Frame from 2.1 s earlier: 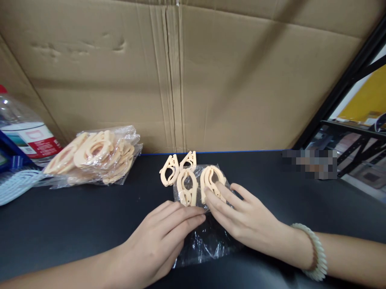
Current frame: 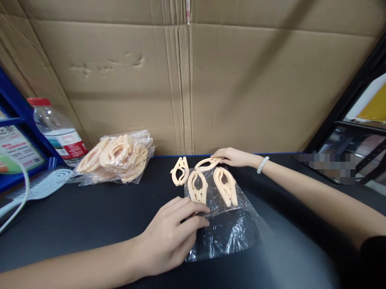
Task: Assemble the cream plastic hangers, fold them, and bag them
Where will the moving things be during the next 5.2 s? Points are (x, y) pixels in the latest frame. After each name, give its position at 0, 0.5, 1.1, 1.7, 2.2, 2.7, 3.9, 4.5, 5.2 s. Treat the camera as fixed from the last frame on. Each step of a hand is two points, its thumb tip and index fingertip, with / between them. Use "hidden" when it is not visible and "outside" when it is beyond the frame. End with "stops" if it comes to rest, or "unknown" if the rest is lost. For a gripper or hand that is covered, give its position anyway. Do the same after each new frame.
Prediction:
cream folding hanger: (208, 164) (218, 160) (226, 160) (240, 168) (230, 228) (214, 206) (197, 185) stops
left hand: (192, 226)/(210, 227) (192, 222)/(209, 223) (193, 217)/(206, 222) (194, 217)/(208, 218) (194, 217)/(210, 212) (194, 216)/(211, 214) (193, 219)/(211, 215) (193, 218)/(209, 218) (191, 223)/(203, 229)
right hand: (217, 161)/(210, 159) (231, 158)/(224, 158) (239, 159)/(235, 156) (252, 170)/(255, 165) (256, 269)/(248, 274) (225, 240)/(226, 245) (212, 230)/(200, 212) (231, 235)/(229, 235) (210, 163)/(197, 168)

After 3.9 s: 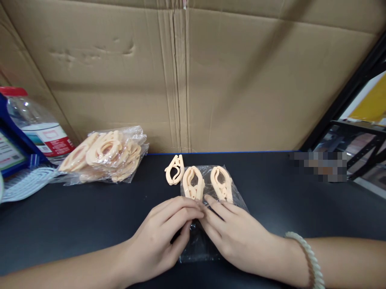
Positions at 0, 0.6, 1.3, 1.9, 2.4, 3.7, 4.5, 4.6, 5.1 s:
cream folding hanger: (174, 170) (174, 170) (174, 170) (173, 171) (194, 158) (225, 158) (230, 163) (230, 166) (233, 244)
left hand: (188, 222)/(207, 217) (187, 221)/(204, 221) (185, 227)/(198, 233) (184, 228)/(198, 234) (184, 226)/(198, 232) (186, 223)/(206, 225) (191, 222)/(211, 214) stops
right hand: (208, 232)/(196, 214) (228, 239)/(225, 238) (206, 162)/(193, 167) (182, 164)/(170, 164) (209, 155)/(201, 155) (238, 157)/(234, 153) (240, 166)/(238, 160) (242, 171)/(239, 164) outside

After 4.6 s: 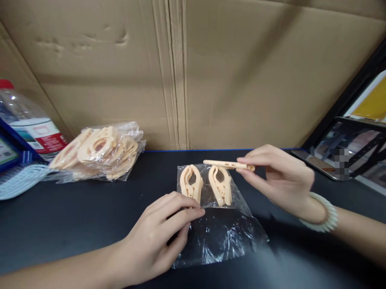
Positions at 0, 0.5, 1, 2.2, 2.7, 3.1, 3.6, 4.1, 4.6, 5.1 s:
cream folding hanger: (191, 184) (191, 184) (191, 184) (191, 184) (191, 184) (191, 184) (188, 188) (178, 193) (176, 190) (179, 186)
cream folding hanger: (229, 165) (231, 249) (227, 230) (213, 178) (215, 181) (215, 181) (211, 185) (202, 189) (199, 188) (201, 185)
clear plastic bag with hangers: (213, 215) (211, 214) (212, 213) (211, 204) (216, 205) (215, 200) (206, 189) (196, 191) (195, 190) (196, 188)
left hand: (186, 224)/(208, 216) (186, 224)/(205, 216) (184, 222)/(206, 209) (184, 218)/(205, 213) (177, 231)/(195, 225) (185, 228)/(189, 232) (176, 219)/(178, 220) (164, 203)/(161, 191) (165, 203)/(174, 206) (169, 201)/(176, 194)
right hand: (242, 170)/(239, 163) outside outside/(233, 281) (226, 203)/(219, 197) (259, 209)/(251, 209) (254, 216)/(257, 211) (245, 192)/(248, 196) (237, 186)/(239, 186) (228, 195)/(223, 199) (232, 192)/(219, 188)

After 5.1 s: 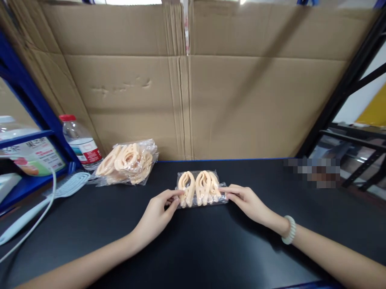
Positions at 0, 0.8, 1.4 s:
left hand: (180, 198)/(185, 194) (179, 204)/(184, 200) (172, 195)/(178, 199)
right hand: (226, 192)/(217, 190) (225, 199)/(216, 190) (231, 189)/(226, 192)

